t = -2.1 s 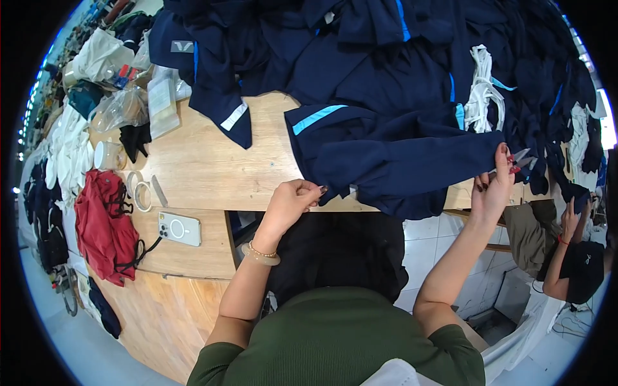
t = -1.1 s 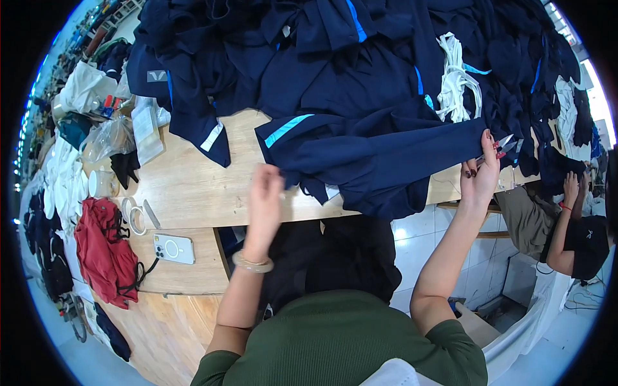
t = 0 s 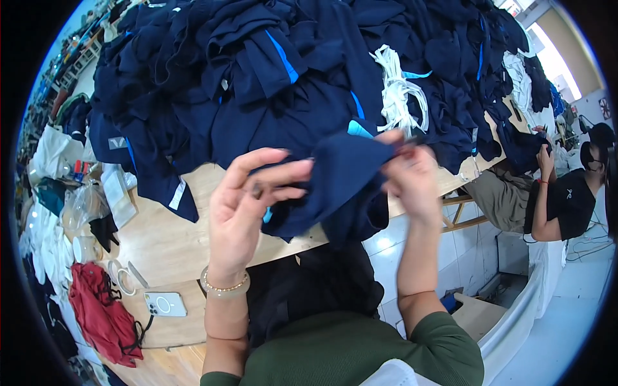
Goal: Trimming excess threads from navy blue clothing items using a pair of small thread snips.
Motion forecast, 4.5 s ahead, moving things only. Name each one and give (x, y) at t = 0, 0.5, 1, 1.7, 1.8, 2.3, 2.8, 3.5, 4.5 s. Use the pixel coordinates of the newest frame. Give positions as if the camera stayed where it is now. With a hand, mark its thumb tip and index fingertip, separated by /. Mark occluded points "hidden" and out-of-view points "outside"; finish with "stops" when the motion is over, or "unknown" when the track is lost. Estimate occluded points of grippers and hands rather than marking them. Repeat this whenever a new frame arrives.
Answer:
navy garment with light blue stripe: (338, 183) (521, 71) hidden hidden hidden hidden hidden hidden hidden
red thread snips: (409, 146) (443, 112) (460, 95) (305, 154) (318, 145) (299, 177) (269, 208) (253, 213) (248, 210)
drink cup with straw in clear plastic bag: (85, 207) (85, 207) (85, 207) (85, 207) (85, 207) (85, 207) (83, 202) (73, 240) (140, 271)
left hand: (262, 181)/(279, 149) (227, 197)/(238, 190) (242, 203)/(250, 197) (249, 236)/(249, 229) (231, 239)/(234, 240) (140, 278)/(131, 280) (102, 193)/(84, 216) (88, 236)/(68, 249) (210, 266)/(127, 257)

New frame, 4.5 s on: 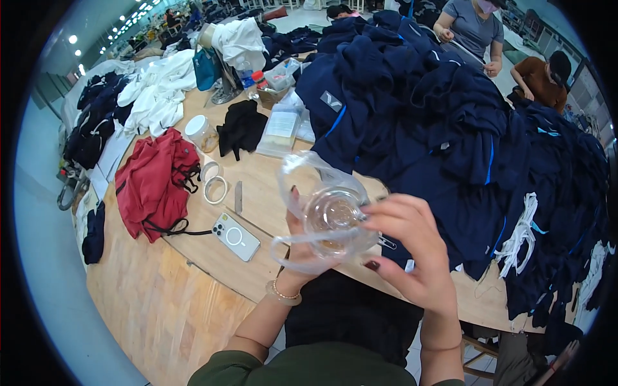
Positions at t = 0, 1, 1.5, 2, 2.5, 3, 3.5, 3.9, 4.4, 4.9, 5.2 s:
drink cup with straw in clear plastic bag: (334, 216) (364, 240) (372, 242) (379, 242) (384, 255) (378, 277) (401, 268) (405, 269) (394, 277) (365, 324) (362, 323)
left hand: (358, 257)/(296, 190) (373, 272)/(335, 211) (380, 281)/(343, 212) (385, 272)/(353, 212) (385, 292)/(375, 214) (358, 310)/(400, 236) (400, 294)/(411, 246) (407, 290)/(411, 252) (390, 303)/(408, 246) (347, 346)/(394, 323) (338, 346)/(397, 314)
right hand: (372, 258)/(370, 228) (395, 253)/(392, 237) (401, 254)/(395, 245) (417, 257)/(400, 241) (430, 269)/(419, 256) (429, 295)/(406, 287) (425, 263)/(418, 286) (421, 266)/(420, 295) (430, 296)/(415, 273) (403, 334)/(393, 332) (395, 335)/(386, 333)

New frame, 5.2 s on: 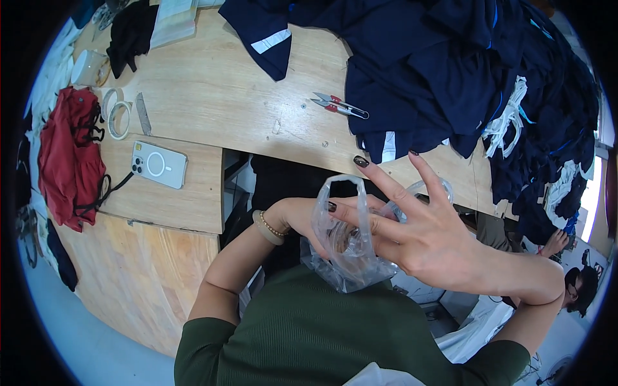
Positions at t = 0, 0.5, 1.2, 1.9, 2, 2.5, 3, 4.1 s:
drink cup with straw in clear plastic bag: (351, 243) (347, 247) (348, 246) (367, 227) (369, 226) (371, 240) (371, 246) (437, 295)
left hand: (325, 272)/(387, 210) (327, 268)/(382, 220) (328, 268)/(378, 216) (350, 254)/(393, 194) (352, 254)/(393, 204) (352, 256)/(394, 213) (344, 268)/(401, 214) (395, 314)/(486, 238)
right hand: (396, 249)/(384, 247) (387, 252)/(377, 248) (393, 259)/(387, 252) (405, 232)/(391, 223) (401, 232)/(391, 222) (398, 247)/(386, 235) (400, 264)/(390, 249) (465, 349)/(470, 329)

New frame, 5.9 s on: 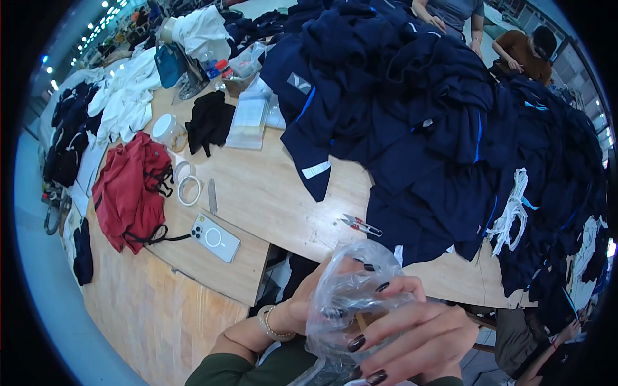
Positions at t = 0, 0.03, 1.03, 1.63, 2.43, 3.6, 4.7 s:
drink cup with straw in clear plastic bag: (355, 309) (356, 309) (352, 305) (355, 296) (357, 304) (365, 293) (358, 310)
left hand: (354, 325)/(369, 273) (354, 325)/(369, 274) (339, 336)/(355, 270) (358, 309)/(361, 272) (331, 344)/(359, 286) (356, 323)/(379, 269) unknown
right hand: outside/(355, 382) outside/(370, 382) (431, 341)/(429, 344) outside outside (389, 352)/(381, 350) (406, 382)/(378, 380)

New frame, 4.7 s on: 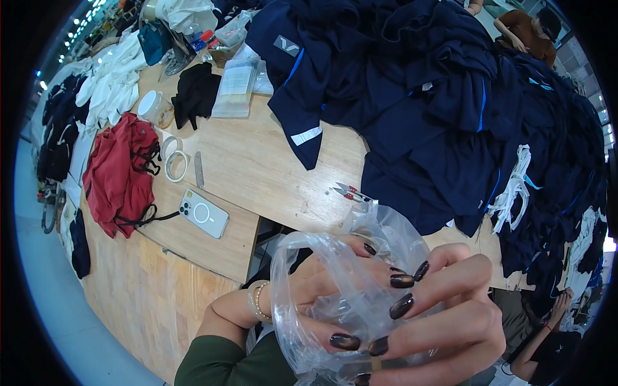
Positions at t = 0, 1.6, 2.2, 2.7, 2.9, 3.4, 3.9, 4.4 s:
drink cup with straw in clear plastic bag: (352, 294) (346, 290) (356, 292) (350, 288) (358, 288) (354, 279) (356, 243) (356, 219)
right hand: (404, 381)/(372, 383) outside/(372, 379) outside/(382, 377) (395, 380)/(384, 370) (407, 367)/(390, 371) (399, 383)/(379, 374) (397, 286)/(399, 279) (396, 224)/(403, 207)

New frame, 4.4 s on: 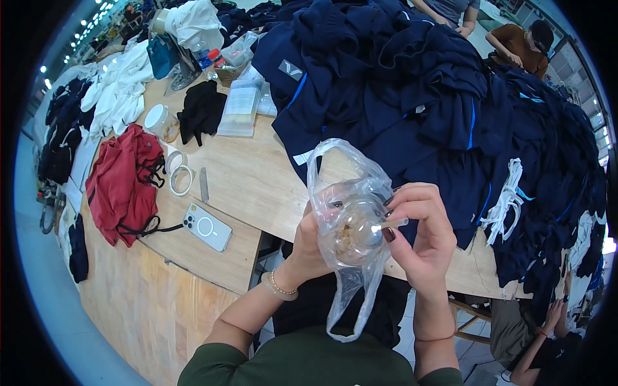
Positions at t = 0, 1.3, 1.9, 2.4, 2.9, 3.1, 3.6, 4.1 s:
drink cup with straw in clear plastic bag: (351, 232) (254, 181) (190, 126) (194, 130) (190, 132) (192, 133) (195, 133) (190, 138)
left hand: (371, 251)/(361, 213) (282, 197)/(233, 167) (208, 131)/(175, 119) (210, 137)/(184, 125) (189, 136)/(172, 122) (188, 134)/(179, 125) (183, 125)/(180, 124) (182, 126)/(179, 124)
right hand: (387, 234)/(393, 218) (262, 159)/(265, 154) (189, 103)/(189, 102) (191, 112)/(192, 110) (184, 113)/(185, 111) (183, 113)/(185, 110) (187, 113)/(187, 113) (174, 121)/(179, 116)

